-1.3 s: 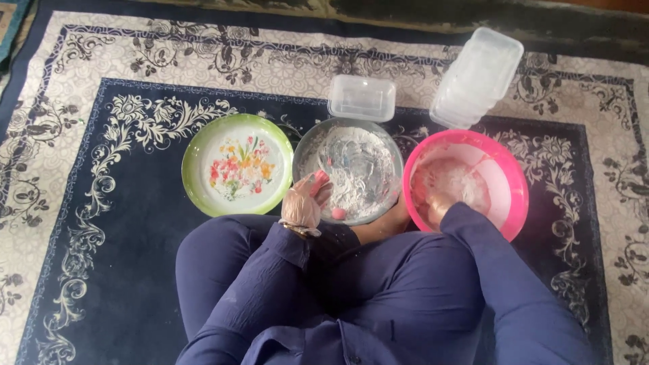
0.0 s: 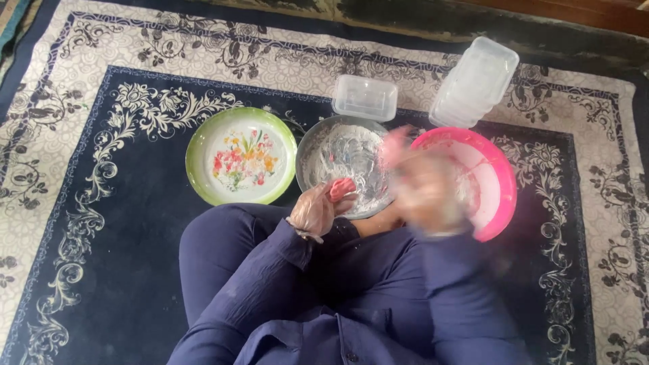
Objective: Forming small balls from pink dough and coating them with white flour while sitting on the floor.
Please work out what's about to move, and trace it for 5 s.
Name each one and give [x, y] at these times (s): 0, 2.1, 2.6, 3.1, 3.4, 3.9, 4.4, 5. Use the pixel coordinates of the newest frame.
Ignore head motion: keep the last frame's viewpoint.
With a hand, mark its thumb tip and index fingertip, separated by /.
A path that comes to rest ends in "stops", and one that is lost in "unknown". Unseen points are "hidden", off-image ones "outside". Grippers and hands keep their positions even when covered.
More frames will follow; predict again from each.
pink dough lump: [342, 188] hidden [342, 211] [353, 193] [357, 181] [326, 188] [331, 195] [353, 183]
left hand: [327, 181]/[342, 182] [342, 203]/[346, 184] [349, 204]/[348, 206] [339, 189]/[348, 192] [319, 178]/[333, 177] [336, 186]/[337, 180] [347, 193]/[342, 197] [325, 179]/[332, 184]
right hand: [396, 177]/[392, 156] [345, 202]/[337, 179] [335, 225]/[324, 200] [378, 199]/[366, 183] [393, 183]/[389, 168] [349, 196]/[343, 165] [332, 200]/[327, 189] [384, 188]/[378, 172]

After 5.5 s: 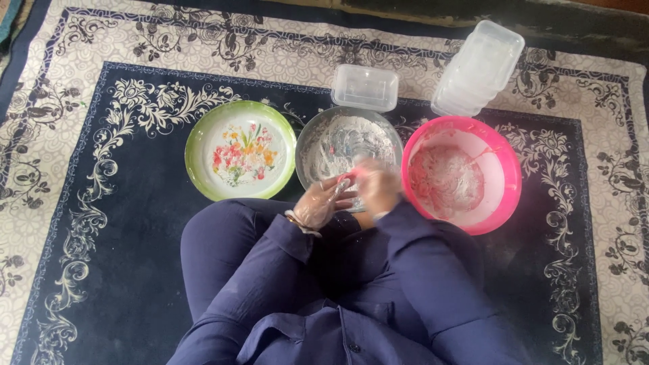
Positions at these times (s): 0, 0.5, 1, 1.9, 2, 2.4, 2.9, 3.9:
pink dough lump: [350, 177] [347, 187] [344, 186] [333, 186] [336, 189] [340, 189] [349, 183] [339, 193]
left hand: [344, 183]/[350, 178] [350, 187]/[348, 182] [339, 185]/[337, 186] [336, 185]/[338, 184] [340, 186]/[339, 183] [340, 186]/[342, 184] [338, 181]/[342, 175] [351, 191]/[349, 185]
right hand: [357, 178]/[350, 170] [344, 201]/[342, 160] [359, 195]/[344, 180] [331, 203]/[329, 177] [355, 189]/[349, 158] [337, 196]/[325, 180] [376, 184]/[374, 172] [335, 213]/[332, 171]

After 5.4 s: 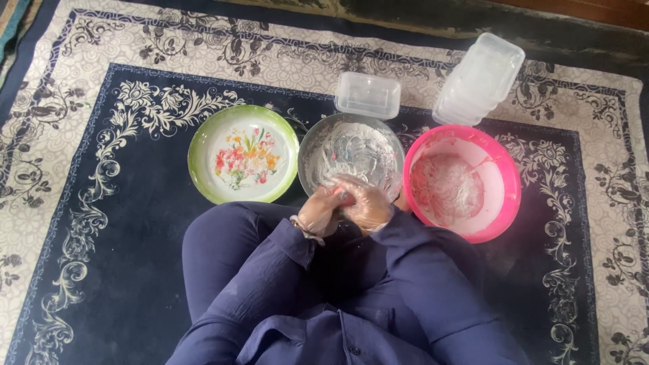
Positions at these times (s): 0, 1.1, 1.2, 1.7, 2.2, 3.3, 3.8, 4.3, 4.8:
pink dough lump: [345, 198] [354, 178] [347, 183] [340, 189] [345, 190] [350, 215] [366, 229] [369, 200] [345, 196]
left hand: [343, 187]/[349, 189] [338, 181]/[349, 175] [346, 185]/[352, 179] [339, 192]/[343, 187] [342, 196]/[342, 194] [353, 215]/[354, 217] [370, 231]/[368, 227] [349, 197]/[349, 200] [355, 198]/[358, 190]
right hand: [342, 208]/[334, 180] [361, 181]/[362, 173] [354, 181]/[350, 175] [339, 196]/[337, 174] [359, 194]/[348, 184] [343, 230]/[345, 203] [374, 234]/[366, 220] [395, 200]/[395, 188] [351, 203]/[344, 183]

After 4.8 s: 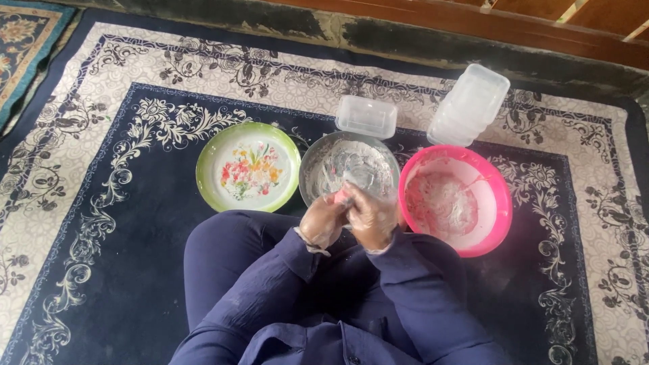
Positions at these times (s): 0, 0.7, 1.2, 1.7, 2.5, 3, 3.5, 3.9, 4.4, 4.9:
pink dough lump: [344, 195] [347, 199] [358, 192] [358, 183] [345, 201] [355, 192] [364, 191] [348, 192] [344, 202] [358, 198]
left hand: [353, 196]/[356, 190] [350, 200]/[346, 201] [336, 183]/[339, 189] [344, 194]/[348, 179] [357, 201]/[357, 198] [335, 181]/[335, 188] [338, 180]/[354, 188] [355, 198]/[356, 190] [353, 199]/[355, 202] [341, 191]/[343, 194]
right hand: [349, 202]/[342, 180] [340, 208]/[339, 195] [382, 201]/[378, 185] [352, 200]/[355, 175] [344, 199]/[338, 191] [367, 198]/[364, 187] [393, 197]/[385, 180] [359, 207]/[362, 166] [346, 205]/[339, 198] [377, 204]/[375, 192]

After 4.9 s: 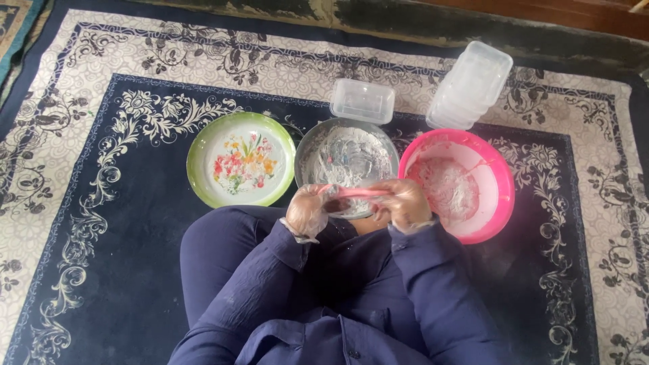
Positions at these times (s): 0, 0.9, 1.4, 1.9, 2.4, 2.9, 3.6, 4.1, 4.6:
pink dough lump: [355, 193] [340, 190] [341, 204] [347, 188] [346, 191] [347, 197] [347, 188] [357, 188] [338, 186]
left hand: [336, 187]/[339, 189] [344, 188]/[350, 182] [352, 211]/[354, 200] [341, 189]/[342, 186] [345, 190]/[357, 185] [352, 199]/[359, 191] [337, 186]/[337, 189] [344, 181]/[349, 188] [340, 186]/[345, 184]
right hand: [375, 198]/[372, 186] [345, 203]/[348, 174] [333, 205]/[334, 194] [364, 193]/[362, 182] [350, 194]/[344, 186] [336, 203]/[336, 182] [365, 190]/[363, 179] [377, 175]/[378, 176] [363, 188]/[364, 166]

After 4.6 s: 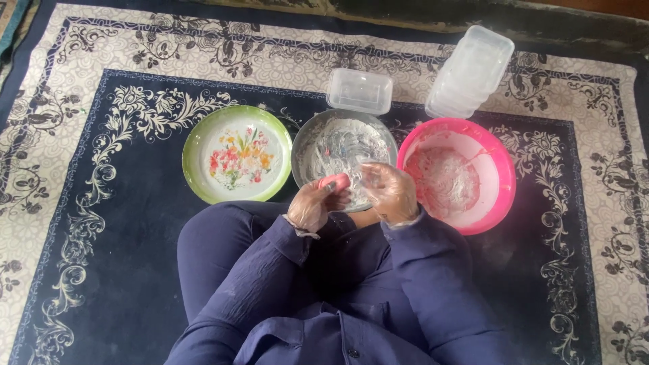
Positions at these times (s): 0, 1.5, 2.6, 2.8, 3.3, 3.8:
pink dough lump: [335, 182] [333, 179] [353, 174] [355, 171] [339, 178] [337, 192]
left hand: [337, 182]/[341, 180] [338, 180]/[339, 180] [318, 171]/[324, 173] [328, 173]/[334, 169] [336, 179]/[346, 180] [341, 188]/[344, 189]
right hand: [359, 184]/[360, 162] [352, 189]/[354, 158] [393, 176]/[388, 162] [382, 168]/[380, 160] [347, 179]/[355, 150] [341, 195]/[337, 190]

